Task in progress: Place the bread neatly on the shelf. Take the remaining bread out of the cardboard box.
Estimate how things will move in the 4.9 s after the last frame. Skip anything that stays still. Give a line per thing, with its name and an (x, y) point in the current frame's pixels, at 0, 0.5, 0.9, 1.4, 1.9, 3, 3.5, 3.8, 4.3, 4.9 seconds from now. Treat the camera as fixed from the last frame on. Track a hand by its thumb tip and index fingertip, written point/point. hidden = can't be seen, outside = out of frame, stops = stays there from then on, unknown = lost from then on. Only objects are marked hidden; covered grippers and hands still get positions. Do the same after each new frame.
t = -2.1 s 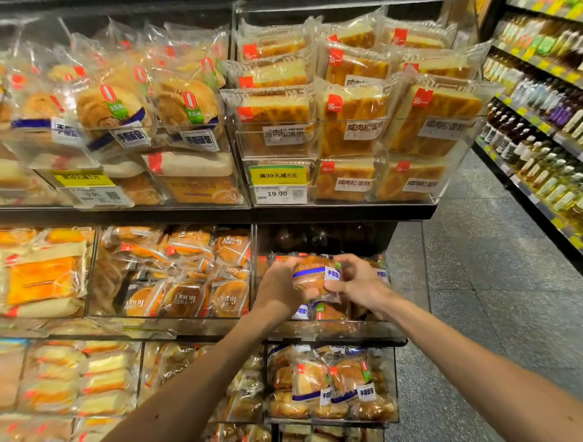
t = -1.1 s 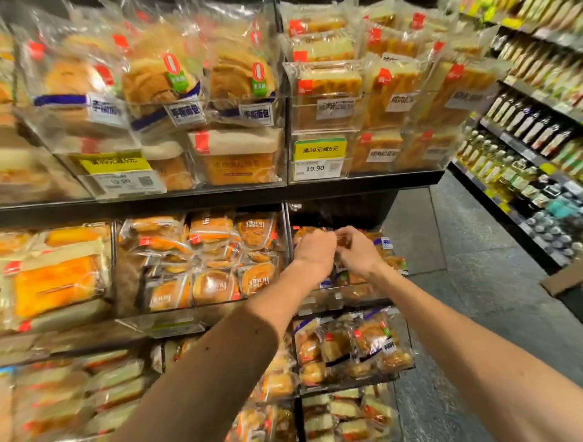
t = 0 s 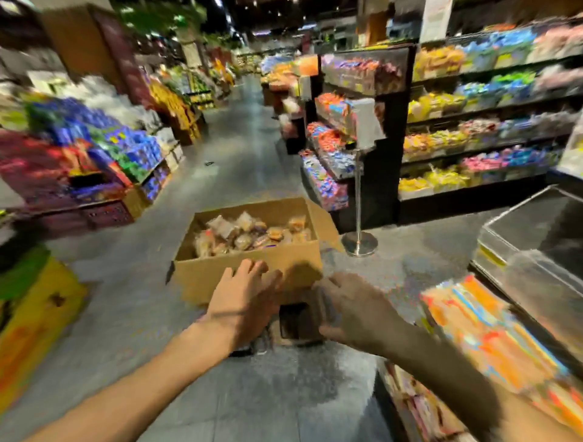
orange-striped round bun pack: hidden hidden (198, 217) (204, 220) (207, 230) (219, 222) (214, 205) (228, 188) (277, 202) outside
orange-striped round bun pack: hidden hidden (216, 211) (216, 216) (215, 221) (231, 215) (222, 195) (239, 187) (291, 213) outside
left hand: (274, 312)/(274, 286) (228, 246)/(229, 230) (216, 238)/(204, 230) (212, 229)/(195, 222) (215, 239)/(194, 237) (228, 233)/(215, 229) (222, 213)/(215, 212) (234, 199)/(240, 193) (290, 222)/(297, 210) outside
right hand: (317, 325)/(313, 284) (246, 251)/(249, 247) (234, 229)/(237, 228) (221, 229)/(214, 212) (217, 234)/(212, 217) (236, 226)/(239, 226) (231, 202)/(238, 204) (248, 204)/(263, 183) (286, 234)/(340, 238) outside

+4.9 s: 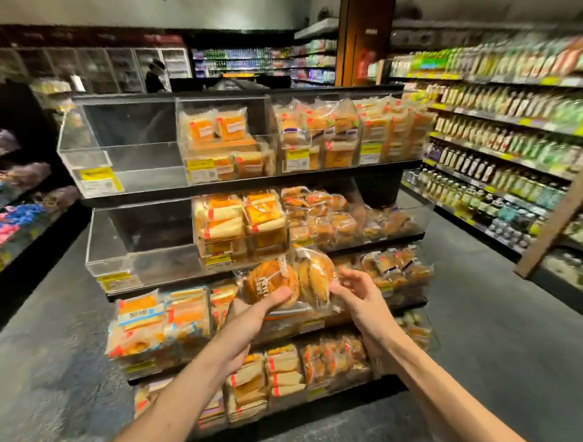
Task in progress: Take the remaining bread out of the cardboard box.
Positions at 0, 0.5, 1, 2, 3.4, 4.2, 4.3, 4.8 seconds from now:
orange-striped round bun pack: (272, 282) (329, 219) (328, 197) (331, 190) (325, 187) (339, 185) (335, 185) (334, 179)
orange-striped round bun pack: (315, 276) (356, 215) (351, 192) (343, 191) stops
blue-striped bread pack: hidden hidden hidden hidden (347, 186) (372, 190) stops
left hand: (292, 293)/(265, 284) (342, 227)/(323, 234) (339, 200)/(326, 210) (339, 197)/(328, 201) (326, 188)/(328, 196) (336, 186)/(324, 190) (331, 186)/(321, 193) (343, 189)/(336, 180)
right hand: (328, 286)/(333, 273) (356, 224)/(356, 223) (355, 201)/(357, 194) (352, 196)/(351, 191) (348, 195)/(350, 189) (377, 193)/(379, 188) stops

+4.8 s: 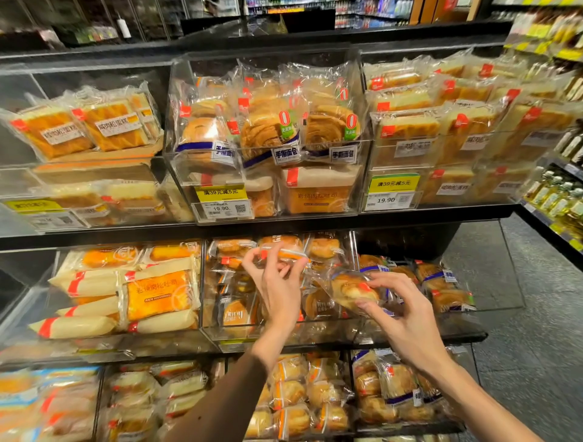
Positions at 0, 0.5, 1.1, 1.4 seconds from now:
blue-striped bread pack: (353, 291) (349, 293) (317, 297) (325, 314)
left hand: (307, 261)/(292, 245) (301, 246)/(279, 243) (284, 251)/(296, 271) (322, 295)/(321, 283)
right hand: (363, 303)/(366, 285) (359, 303)/(360, 284) (324, 325)/(331, 292) (319, 361)/(334, 302)

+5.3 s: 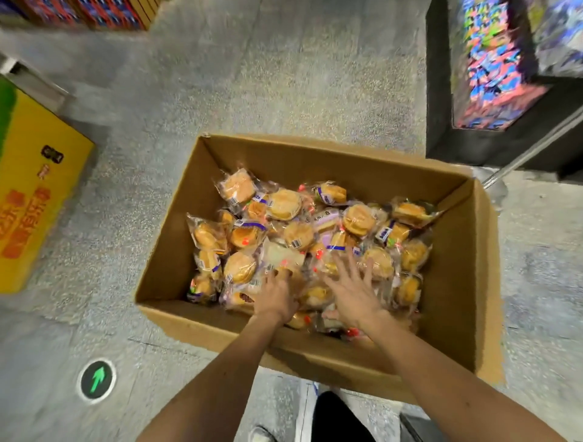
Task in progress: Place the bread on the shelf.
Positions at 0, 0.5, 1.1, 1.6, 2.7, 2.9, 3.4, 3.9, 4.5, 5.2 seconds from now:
blue-striped bread pack: hidden (290, 282) (283, 270) (301, 271) hidden hidden hidden hidden hidden hidden
orange-striped round bun pack: (315, 295) (315, 295) (321, 282) (355, 283) hidden hidden hidden hidden hidden hidden
left hand: (299, 295)/(286, 268) (301, 287)/(276, 266) (287, 280)/(274, 255) (290, 306)/(296, 263) unknown
right hand: (322, 312)/(316, 265) (321, 304)/(314, 264) (323, 301)/(331, 268) (335, 305)/(375, 283) unknown

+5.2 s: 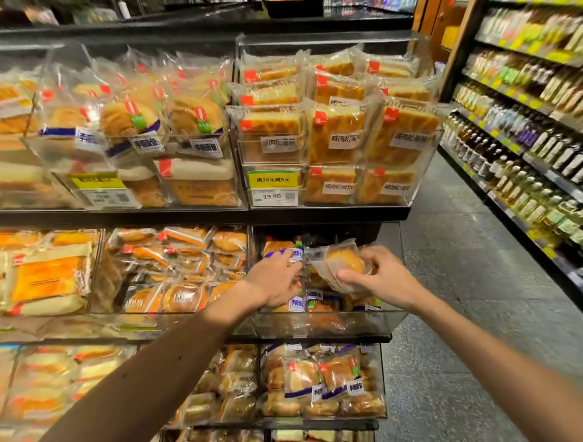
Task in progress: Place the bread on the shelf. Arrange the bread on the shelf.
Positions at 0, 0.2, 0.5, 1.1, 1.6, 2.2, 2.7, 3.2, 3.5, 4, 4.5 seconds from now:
orange-striped round bun pack: (341, 264) (339, 265) (321, 277) (295, 280) (282, 283) (196, 299) (101, 330) (57, 328) (43, 322) (68, 289) (120, 279)
orange-striped round bun pack: hidden hidden (338, 254) (347, 268) (347, 278) (250, 284) (174, 284) (144, 284) (136, 282) hidden hidden
left hand: (299, 285)/(299, 261) (292, 271)/(291, 262) (311, 247)/(315, 273) (287, 284)/(283, 263) (272, 283)/(264, 261) (187, 294)/(194, 292) (99, 334)/(90, 323) (54, 334)/(41, 321) (37, 324)/(38, 299) (77, 289)/(51, 267) (113, 288)/(108, 254)
right hand: (337, 273)/(350, 270) (336, 278)/(348, 264) (318, 298)/(330, 266) (346, 289)/(354, 241) (351, 290)/(369, 263) (260, 279)/(259, 263) (178, 272)/(204, 265) (132, 290)/(160, 278) (129, 300)/(142, 299) (73, 284)/(116, 285) (128, 271)/(149, 264)

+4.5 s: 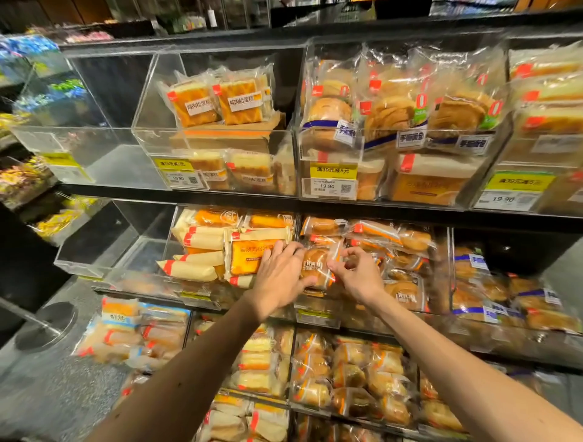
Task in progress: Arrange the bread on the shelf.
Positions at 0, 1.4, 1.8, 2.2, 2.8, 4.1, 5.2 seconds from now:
left hand: (319, 274)/(306, 242) outside outside outside outside outside outside
right hand: (326, 259)/(338, 255) outside outside outside outside outside outside

